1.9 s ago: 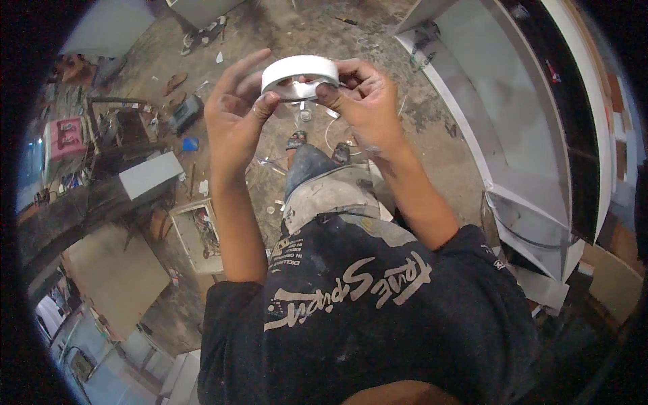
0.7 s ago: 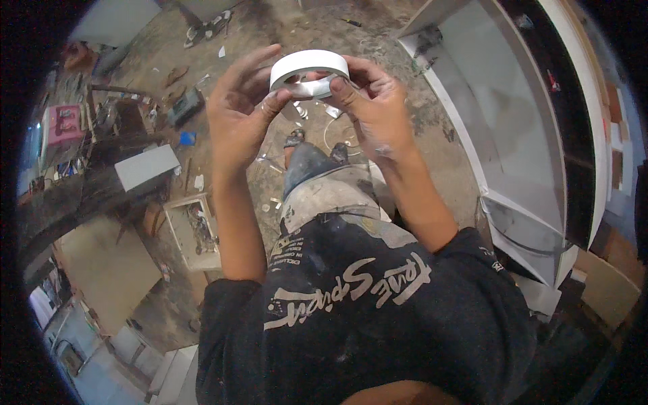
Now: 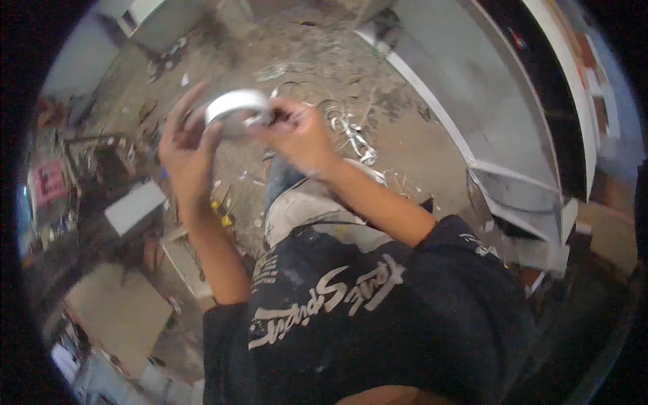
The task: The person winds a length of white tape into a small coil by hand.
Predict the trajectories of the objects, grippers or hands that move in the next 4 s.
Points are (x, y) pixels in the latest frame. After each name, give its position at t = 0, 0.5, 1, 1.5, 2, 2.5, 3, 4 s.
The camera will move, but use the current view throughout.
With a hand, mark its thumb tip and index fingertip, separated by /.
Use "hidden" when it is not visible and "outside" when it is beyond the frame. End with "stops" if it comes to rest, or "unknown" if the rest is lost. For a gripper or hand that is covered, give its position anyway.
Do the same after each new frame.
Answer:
white tape coil: (239, 110) (241, 106) (266, 102) (257, 100) (239, 70) (240, 71) (240, 70) (250, 66)
left hand: (224, 118)/(201, 88) (225, 111)/(202, 85) (244, 112)/(222, 81) (245, 109)/(218, 68) (221, 71)/(206, 36) (230, 72)/(224, 32) (228, 67)/(221, 38) (225, 66)/(223, 38)
right hand: (253, 128)/(255, 110) (248, 133)/(248, 113) (274, 114)/(280, 93) (267, 108)/(270, 87) (249, 81)/(258, 57) (246, 75)/(253, 55) (248, 77)/(260, 64) (275, 69)/(281, 61)

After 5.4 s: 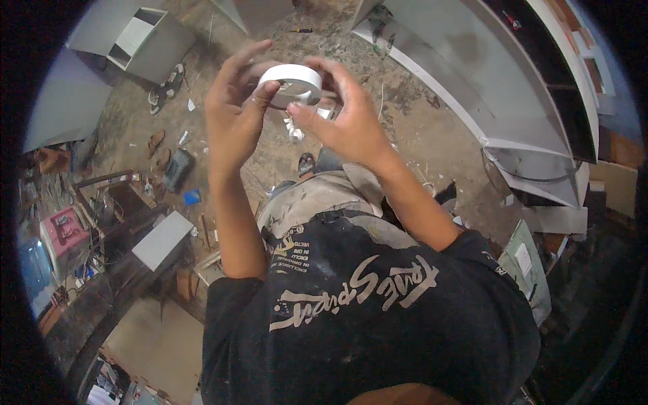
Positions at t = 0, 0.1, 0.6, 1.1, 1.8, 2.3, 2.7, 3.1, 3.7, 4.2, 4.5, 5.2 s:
white tape coil: (290, 86) (292, 87) (293, 87) (284, 84) (298, 79) (289, 82) (308, 88) (294, 80) (297, 106) (320, 103) stops
left hand: (279, 77)/(266, 45) (283, 78)/(269, 45) (285, 83)/(272, 47) (273, 79)/(255, 45) (282, 77)/(263, 41) (276, 77)/(261, 46) (296, 81)/(279, 43) (275, 72)/(258, 41) (285, 96)/(273, 61) (303, 99)/(286, 60) (305, 103)/(292, 60) (299, 103)/(281, 56)
right hand: (303, 99)/(311, 66) (306, 95)/(305, 62) (295, 108)/(302, 78) (298, 103)/(308, 67) (311, 90)/(320, 67) (317, 80)/(319, 64) (312, 89)/(319, 66) (312, 111)/(321, 85) (307, 127)/(318, 109) (336, 122)/(343, 96) (330, 111)/(338, 88) (333, 103)/(337, 87)

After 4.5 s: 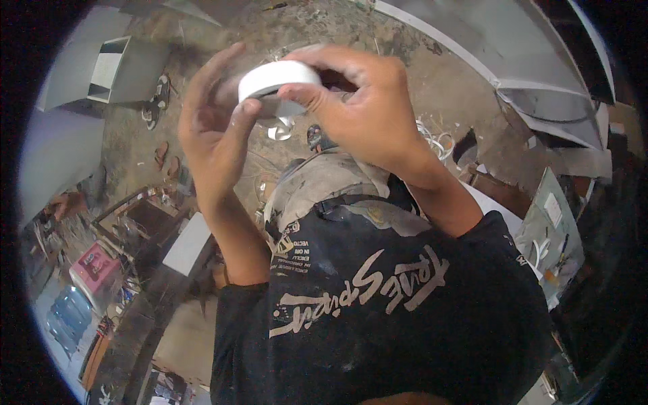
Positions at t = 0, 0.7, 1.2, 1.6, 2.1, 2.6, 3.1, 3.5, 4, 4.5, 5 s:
white tape coil: (279, 87) (278, 90) (263, 75) (284, 91) (274, 113) (260, 73) outside outside (315, 42) (273, 84) (268, 90)
left hand: (257, 96)/(230, 53) (249, 98)/(216, 54) (214, 96)/(193, 59) (259, 105)/(227, 53) (255, 124)/(235, 58) (234, 117)/(202, 65) (261, 145)/(241, 98) (244, 101)/(186, 50) (313, 44)/outside (260, 81)/(237, 34) (245, 91)/(236, 46)
right hand: (287, 96)/(293, 65) (283, 87)/(289, 64) (293, 88)/(293, 55) (295, 116)/(299, 68) (291, 118)/(281, 85) (285, 58)/(297, 31) outside outside (350, 40)/(365, 10) (303, 101)/(303, 56) (278, 109)/(286, 74)

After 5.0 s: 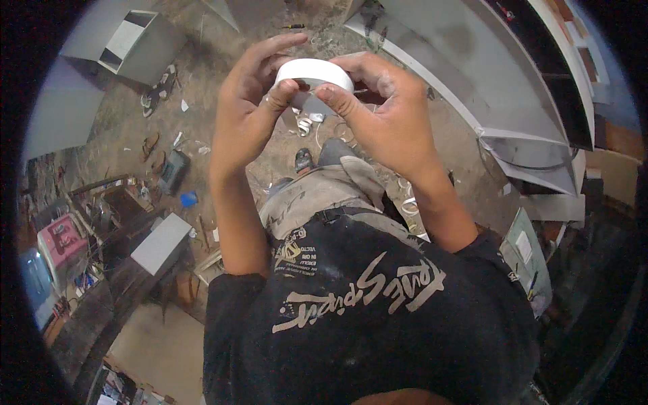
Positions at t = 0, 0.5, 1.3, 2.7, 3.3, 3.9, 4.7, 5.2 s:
white tape coil: (314, 83) (291, 113) (305, 124) (292, 95) (276, 86) (274, 93) (270, 95) (271, 88)
left hand: (302, 76)/(300, 40) (251, 58)/(287, 48) (246, 54)/(296, 56) (217, 51)/(282, 52) (206, 48)/(281, 50) (203, 47)/(278, 52) (208, 42)/(270, 50) (192, 48)/(247, 49)
right hand: (317, 102)/(328, 77) (303, 123)/(299, 126) (328, 138)/(294, 133) (306, 124)/(290, 113) (289, 101)/(281, 98) (287, 121)/(270, 114) (281, 134)/(278, 117) (273, 122)/(287, 96)

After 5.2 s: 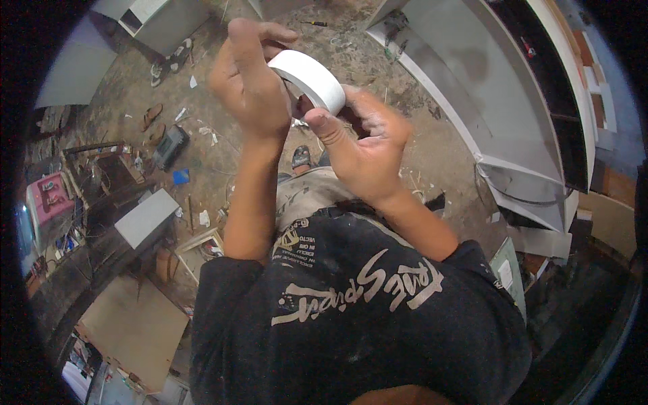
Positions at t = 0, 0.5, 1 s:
white tape coil: (306, 84) (322, 72) (329, 87)
left hand: (236, 23)/(287, 38) (247, 32)/(295, 37) (288, 32)/(309, 34)
right hand: (302, 119)/(318, 95) (334, 90)/(340, 66) (330, 92)/(337, 79)

